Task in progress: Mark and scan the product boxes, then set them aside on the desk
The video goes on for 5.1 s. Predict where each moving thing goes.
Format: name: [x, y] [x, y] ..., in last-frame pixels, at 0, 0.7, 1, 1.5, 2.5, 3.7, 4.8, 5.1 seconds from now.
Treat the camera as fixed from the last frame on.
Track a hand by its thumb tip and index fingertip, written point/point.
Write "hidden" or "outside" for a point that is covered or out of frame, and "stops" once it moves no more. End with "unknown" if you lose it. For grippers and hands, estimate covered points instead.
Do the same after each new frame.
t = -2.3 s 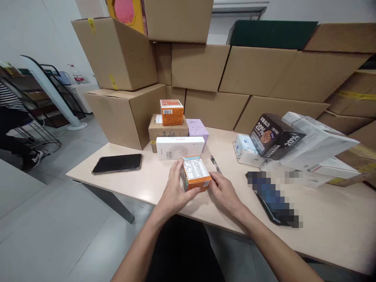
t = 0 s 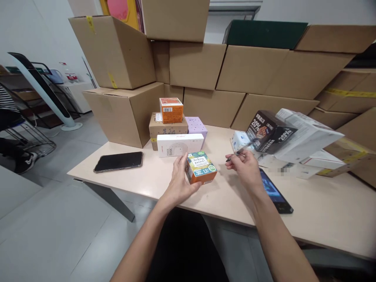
black pen: [236, 156] [225, 149] [226, 148] [223, 149] [219, 155] [220, 163] stops
black handheld scanner: [275, 193] [275, 193] [275, 193] [275, 193] [275, 193] [265, 187] [209, 169] [209, 169]
left hand: [200, 182]/[188, 153] [197, 178]/[198, 169] [196, 177]/[199, 169] [196, 177]/[199, 168] [196, 176]/[199, 168] [197, 177]/[199, 167] [196, 175]/[196, 159] [196, 175]/[196, 159]
right hand: [230, 153]/[233, 152] [205, 148]/[203, 153] [203, 152]/[204, 160] [201, 153]/[202, 161] [214, 161]/[217, 161] [257, 191]/[276, 184] [205, 180]/[221, 162] [205, 179]/[220, 162]

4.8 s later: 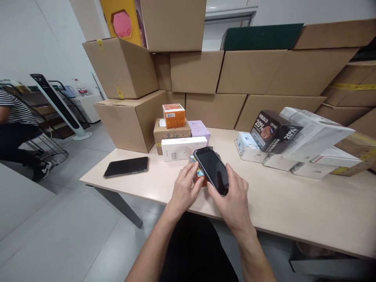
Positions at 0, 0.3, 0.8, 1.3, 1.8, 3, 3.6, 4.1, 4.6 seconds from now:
small orange and green box: [199, 171] [199, 170] [198, 169] [204, 168] [204, 168] [214, 139] [217, 138] stops
black handheld scanner: [212, 170] [212, 170] [213, 168] [281, 190] [288, 191] [300, 193] stops
dark brown 20% box: [275, 132] [275, 132] [275, 132] [275, 132] [275, 132] [275, 132] [268, 129] [223, 143] [200, 161]
left hand: [201, 177]/[200, 162] [201, 178]/[200, 162] [201, 178]/[198, 161] [201, 178]/[200, 165] [200, 180]/[201, 165] [190, 183]/[196, 167] [191, 181]/[198, 169] [182, 175]/[175, 158] [183, 177]/[177, 158]
right hand: [210, 182]/[225, 163] [210, 181]/[224, 163] [210, 180]/[226, 161] [276, 196]/[303, 183] [280, 195]/[305, 185] [212, 137]/[219, 135] [266, 126]/[282, 124] [240, 147]/[243, 130] [216, 160]/[216, 141]

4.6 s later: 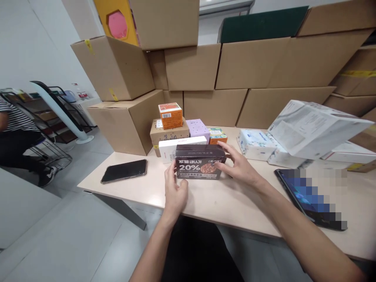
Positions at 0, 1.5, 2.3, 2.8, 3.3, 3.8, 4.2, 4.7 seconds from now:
black pen: hidden hidden [228, 168] [226, 155] [247, 144] [226, 153] [220, 156] [221, 155]
dark brown 20% box: [200, 162] [201, 169] [201, 169] [204, 174] [210, 177] stops
left hand: [182, 180]/[175, 160] [183, 175]/[175, 164] [186, 175]/[176, 160] [184, 176]/[179, 162] [188, 181]/[196, 170] stops
right hand: [216, 161]/[215, 141] [222, 171]/[216, 150] [224, 156]/[221, 156] [227, 162]/[231, 166] [232, 146]/[232, 147] [210, 153]/[210, 156] [207, 158]/[207, 161] [207, 158]/[207, 161]

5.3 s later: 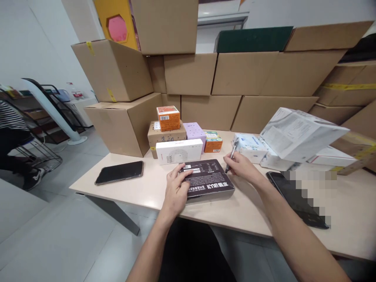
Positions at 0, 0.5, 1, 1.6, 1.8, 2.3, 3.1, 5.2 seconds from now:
black handheld scanner: [297, 200] [297, 200] [288, 194] [226, 176] [209, 176] [205, 175] [205, 174] [291, 203]
dark brown 20% box: [206, 178] [204, 178] [204, 178] [202, 179] [195, 180] [194, 180] [194, 179] [204, 176]
left hand: [184, 181]/[193, 172] [191, 184]/[194, 176] [194, 187]/[198, 179] [195, 185]/[197, 171] [194, 184]/[192, 164] [192, 185]/[194, 164] [192, 184]/[196, 167] [193, 181]/[180, 161]
right hand: [224, 156]/[226, 161] [222, 163]/[227, 163] [278, 199]/[304, 193] [224, 189]/[239, 168] [207, 189]/[222, 169] [206, 190]/[219, 170] [205, 189]/[220, 170] [261, 196]/[263, 184]

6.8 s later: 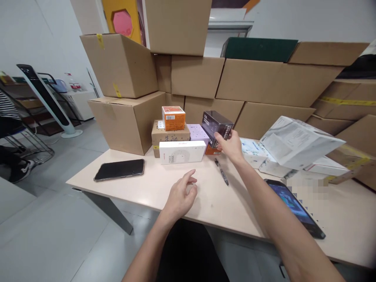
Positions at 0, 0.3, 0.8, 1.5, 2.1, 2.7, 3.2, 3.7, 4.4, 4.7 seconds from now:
white and blue tissue pack: [254, 152] [247, 150] [247, 153] [238, 171] [201, 166] [201, 168] [205, 166] [205, 171] [198, 172] [198, 172]
left hand: [193, 187]/[195, 171] [193, 187]/[195, 172] [194, 187]/[197, 175] [186, 179]/[184, 167] [182, 172]/[180, 164] [178, 171]/[179, 167] [180, 173]/[182, 167] [186, 176]/[184, 163] [200, 184]/[172, 159] [205, 196]/[174, 161]
right hand: [222, 132]/[226, 132] [238, 149]/[253, 149] [238, 155]/[250, 153] [246, 181]/[245, 163] [215, 160]/[212, 163] [215, 166]/[214, 169] [217, 166]/[217, 162] [219, 162]/[217, 161] [215, 168]/[211, 163] [200, 188]/[208, 157]

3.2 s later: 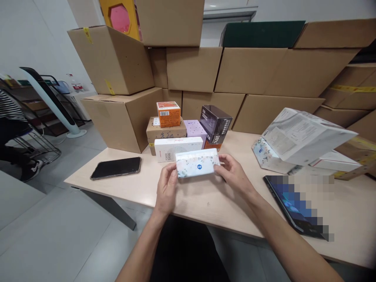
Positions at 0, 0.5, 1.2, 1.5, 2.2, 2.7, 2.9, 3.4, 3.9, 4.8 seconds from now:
black pen: [214, 174] [214, 174] [214, 174] [214, 174] [220, 168] [232, 153] [265, 156] [239, 198] [238, 197] [226, 175]
white and blue tissue pack: [197, 164] [197, 169] [189, 170] [189, 170] [199, 172] stops
left hand: [174, 171]/[177, 164] [179, 174]/[178, 161] [194, 182]/[165, 157] [199, 194]/[167, 159] [193, 182]/[188, 161] [198, 188]/[190, 164] [198, 184]/[189, 163] [200, 185]/[192, 163] [199, 184]/[193, 163] [196, 184]/[190, 161]
right hand: [212, 163]/[213, 159] [215, 159]/[213, 158] [210, 165]/[207, 160] [195, 186]/[203, 154] [220, 161]/[221, 156] [227, 158]/[228, 160] [246, 152]/[238, 152] [211, 183]/[210, 180] [211, 181]/[210, 181] [230, 174]/[220, 168]

